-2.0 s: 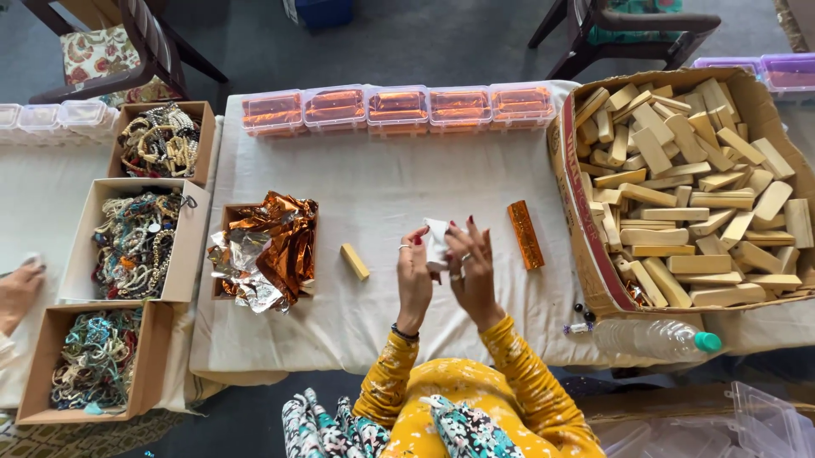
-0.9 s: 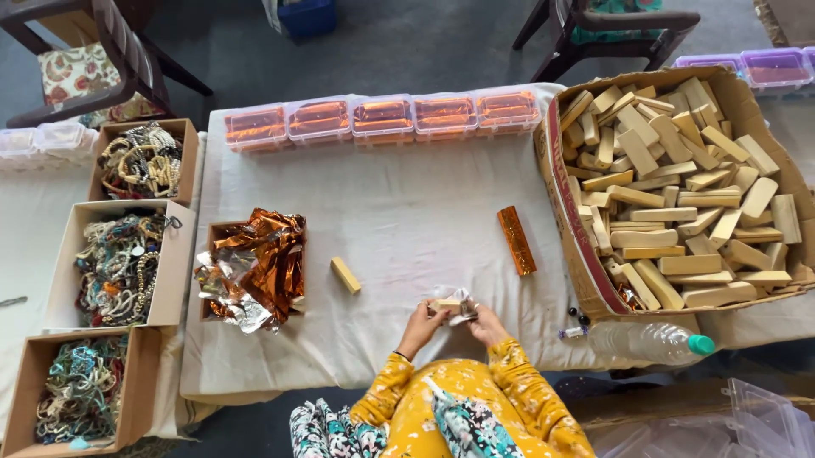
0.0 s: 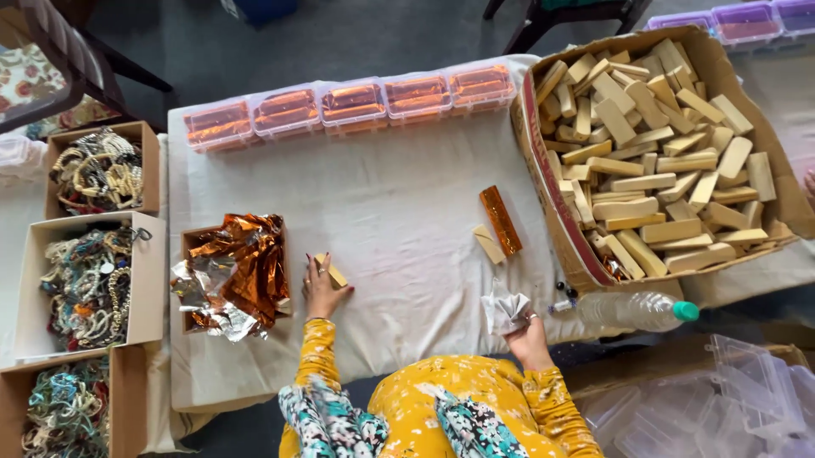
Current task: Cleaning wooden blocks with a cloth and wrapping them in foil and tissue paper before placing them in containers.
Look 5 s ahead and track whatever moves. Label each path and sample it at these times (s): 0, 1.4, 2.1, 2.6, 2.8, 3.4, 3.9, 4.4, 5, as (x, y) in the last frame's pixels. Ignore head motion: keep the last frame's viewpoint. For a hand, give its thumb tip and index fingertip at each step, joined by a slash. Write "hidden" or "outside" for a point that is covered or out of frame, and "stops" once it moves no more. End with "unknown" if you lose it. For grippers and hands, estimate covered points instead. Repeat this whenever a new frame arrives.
white cloth: (506, 313) (424, 267) (434, 284) (425, 290) (435, 285) (431, 288) (443, 288) (423, 290) (434, 288)
wooden block: (331, 271) (443, 343) (425, 309) (411, 281) hidden hidden hidden hidden (451, 354)
left hand: (351, 288)/(324, 253) (458, 334)/(416, 266) (456, 321)/(416, 267) (447, 315)/(403, 260) (453, 330)/(411, 268) (454, 326)/(410, 273) (466, 342)/(428, 283) (450, 327)/(409, 267) (456, 333)/(418, 281)
right hand: (527, 306)/(516, 297) (439, 246)/(419, 258) (447, 250)/(422, 259) (438, 272)/(416, 273) (447, 260)/(424, 264) (443, 265)/(413, 269) (452, 265)/(426, 268) (433, 277)/(422, 269) (447, 259)/(413, 265)

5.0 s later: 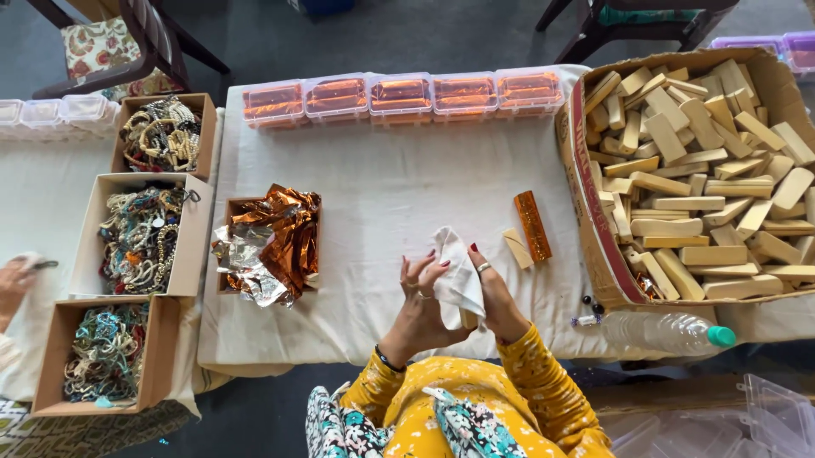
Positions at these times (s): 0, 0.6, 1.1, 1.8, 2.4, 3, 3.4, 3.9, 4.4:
white cloth: (456, 277) (450, 287) (447, 290) (454, 277) (451, 284) (446, 284) (441, 283) (446, 251) (460, 267)
wooden block: (469, 318) (440, 250) hidden hidden hidden hidden (408, 256) (413, 268) (422, 273)
left hand: (473, 323)/(441, 264) (463, 305)/(422, 246) (470, 308)/(429, 252) (475, 315)/(441, 256) (468, 308)/(436, 263) (471, 322)/(421, 259) (415, 272)/(382, 238) (388, 268)/(427, 245) (419, 285)/(431, 261)
right hand: (472, 249)/(438, 253) (466, 261)/(439, 257) (461, 269)/(436, 280) (467, 250)/(434, 254) (459, 260)/(436, 263) (460, 257)/(430, 255) (469, 282)/(459, 289) (448, 272)/(453, 239) (453, 269)/(456, 270)

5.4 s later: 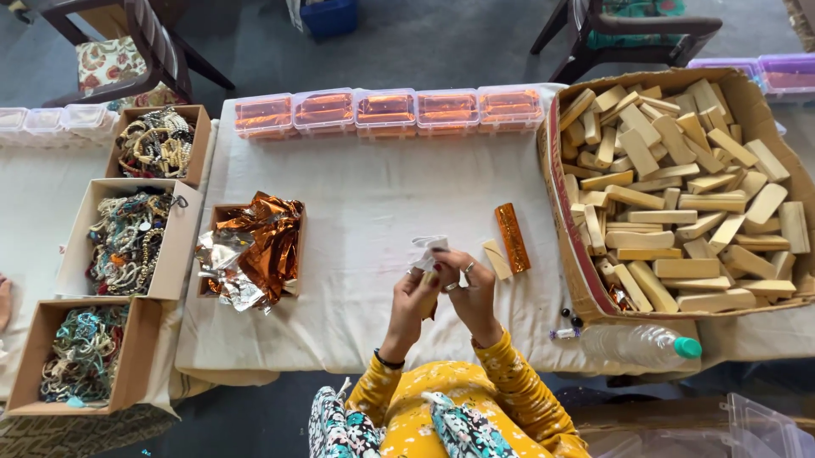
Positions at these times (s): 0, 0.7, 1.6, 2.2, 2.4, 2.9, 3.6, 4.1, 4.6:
white cloth: (429, 252) (373, 282) (378, 251) (399, 258) (416, 246) (427, 244) (443, 242) (435, 244) (422, 246)
wooden block: (429, 290) (392, 251) (364, 285) (391, 285) (400, 285) (420, 282) (429, 279) hidden hidden
left hand: (435, 284)/(440, 279) (344, 250)/(396, 237) (335, 253)/(386, 250) (365, 246)/(415, 247) (378, 250)/(424, 256) (392, 248)/(431, 244) (405, 243)/(449, 239) (401, 241)/(437, 241) (389, 245)/(427, 241)
right hand: (442, 270)/(440, 256) (381, 304)/(371, 294) (400, 288)/(378, 264) (411, 295)/(393, 279) (418, 279)/(410, 266) (440, 276)/(425, 260) (452, 275)/(436, 262) (430, 289)/(415, 266) (431, 283)/(410, 272)

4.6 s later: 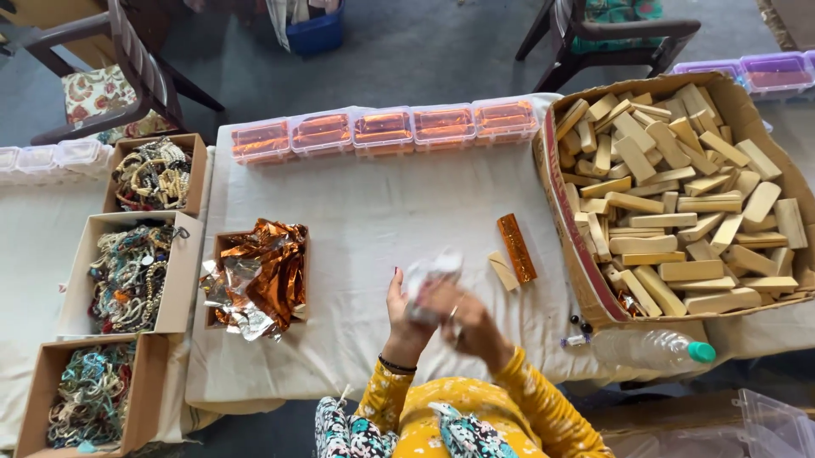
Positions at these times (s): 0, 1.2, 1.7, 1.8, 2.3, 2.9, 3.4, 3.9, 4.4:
white cloth: (432, 277) (430, 261) (443, 249) (432, 254) (410, 268) (458, 277) (514, 332) (550, 326) (550, 326)
wooden block: (504, 272) (504, 272) (504, 272) (504, 272) (504, 272) (504, 272) (504, 272) (506, 267) (466, 270)
wooden block: hidden hidden (422, 282) (416, 290) (409, 298) (438, 292) (424, 289) (447, 275) (447, 275)
left hand: (394, 272)/(432, 266) (405, 267)/(427, 256) (413, 277)/(427, 270) (411, 275)/(427, 267) (393, 272)/(411, 258) (437, 285)/(443, 282) (426, 295)/(422, 286) (433, 319)/(413, 293) (420, 338)/(413, 312)
right hand: (443, 313)/(420, 304) (426, 304)/(411, 288) (458, 275)/(445, 258) (440, 292)/(421, 283) (433, 296)/(411, 289) (462, 282)/(451, 268) (522, 320)/(524, 312) (502, 285)/(513, 260) (458, 296)/(476, 267)

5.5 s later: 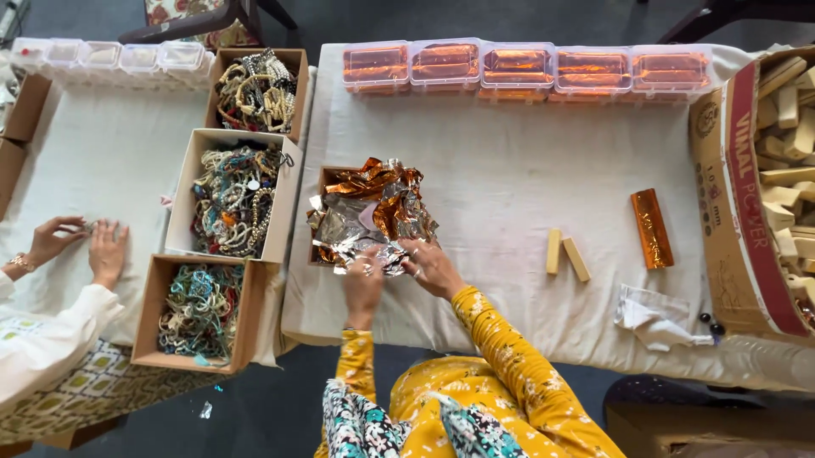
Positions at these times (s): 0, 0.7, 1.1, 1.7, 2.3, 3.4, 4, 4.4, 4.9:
copper and silver foil sheet: hidden hidden hidden hidden (397, 239) (408, 236) (490, 240) (526, 240) (507, 243)
left hand: (375, 256)/(379, 247) (328, 220)/(328, 220) (370, 250)/(370, 242) (400, 251)/(380, 238) (388, 252)/(401, 258) (385, 243)/(387, 236) (394, 253)/(377, 245) (459, 288)/(437, 266) (537, 282)/(522, 253)
right hand: (401, 265)/(400, 241) (402, 275)/(402, 246) (408, 272)/(405, 260) (418, 271)/(422, 266) (403, 257)/(412, 244) (421, 244)/(420, 246) (550, 247)/(546, 246) (551, 285)/(546, 284) (547, 294)/(541, 296)

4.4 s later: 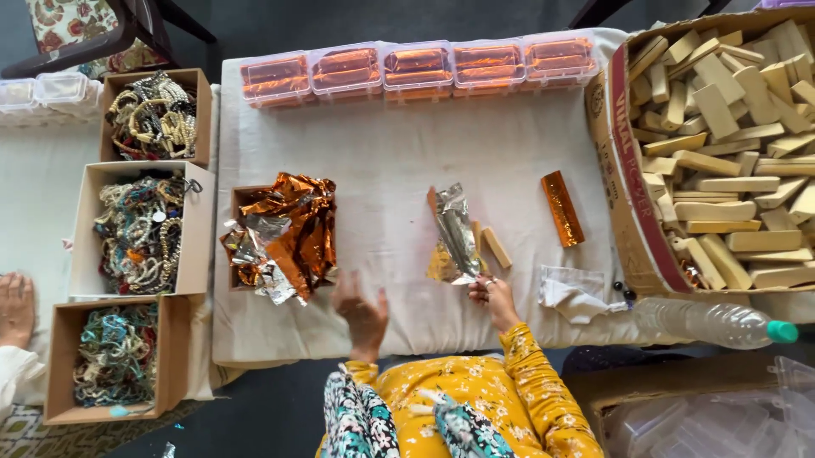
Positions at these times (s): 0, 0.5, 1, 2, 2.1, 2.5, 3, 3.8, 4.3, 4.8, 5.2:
wooden block: (497, 248) (497, 248) (492, 240) (489, 233) (488, 233) (507, 245) (468, 244) (467, 259) (464, 260) (484, 260) hidden
wooden block: (475, 238) (475, 238) (475, 238) (477, 235) (478, 235) (499, 249) (460, 249) (462, 268) (461, 269) (481, 268) hidden
copper and silver foil sheet: (455, 234) (433, 240) (417, 260) (415, 263) (415, 263) (429, 251) (472, 253) (474, 251) (474, 242) (478, 241) (470, 242)
left hand: (383, 291)/(355, 273) (463, 275)/(444, 248) (447, 297)/(435, 271) (443, 307)/(437, 283) (445, 306)/(439, 284) (458, 294)/(457, 261) (493, 299)/(482, 262) (445, 303)/(449, 291) (458, 283)/(459, 268) (462, 258)/(459, 253) (455, 256)/(453, 252)
right hand: (482, 275)/(478, 275) (478, 285)/(473, 288) (492, 249)/(501, 227) (473, 242)/(490, 217) (473, 248)/(491, 219) (500, 259)/(513, 237) (466, 258)/(467, 229) (475, 274)/(462, 252) (471, 276)/(465, 252) (476, 285)/(489, 253) (500, 259)/(502, 260)

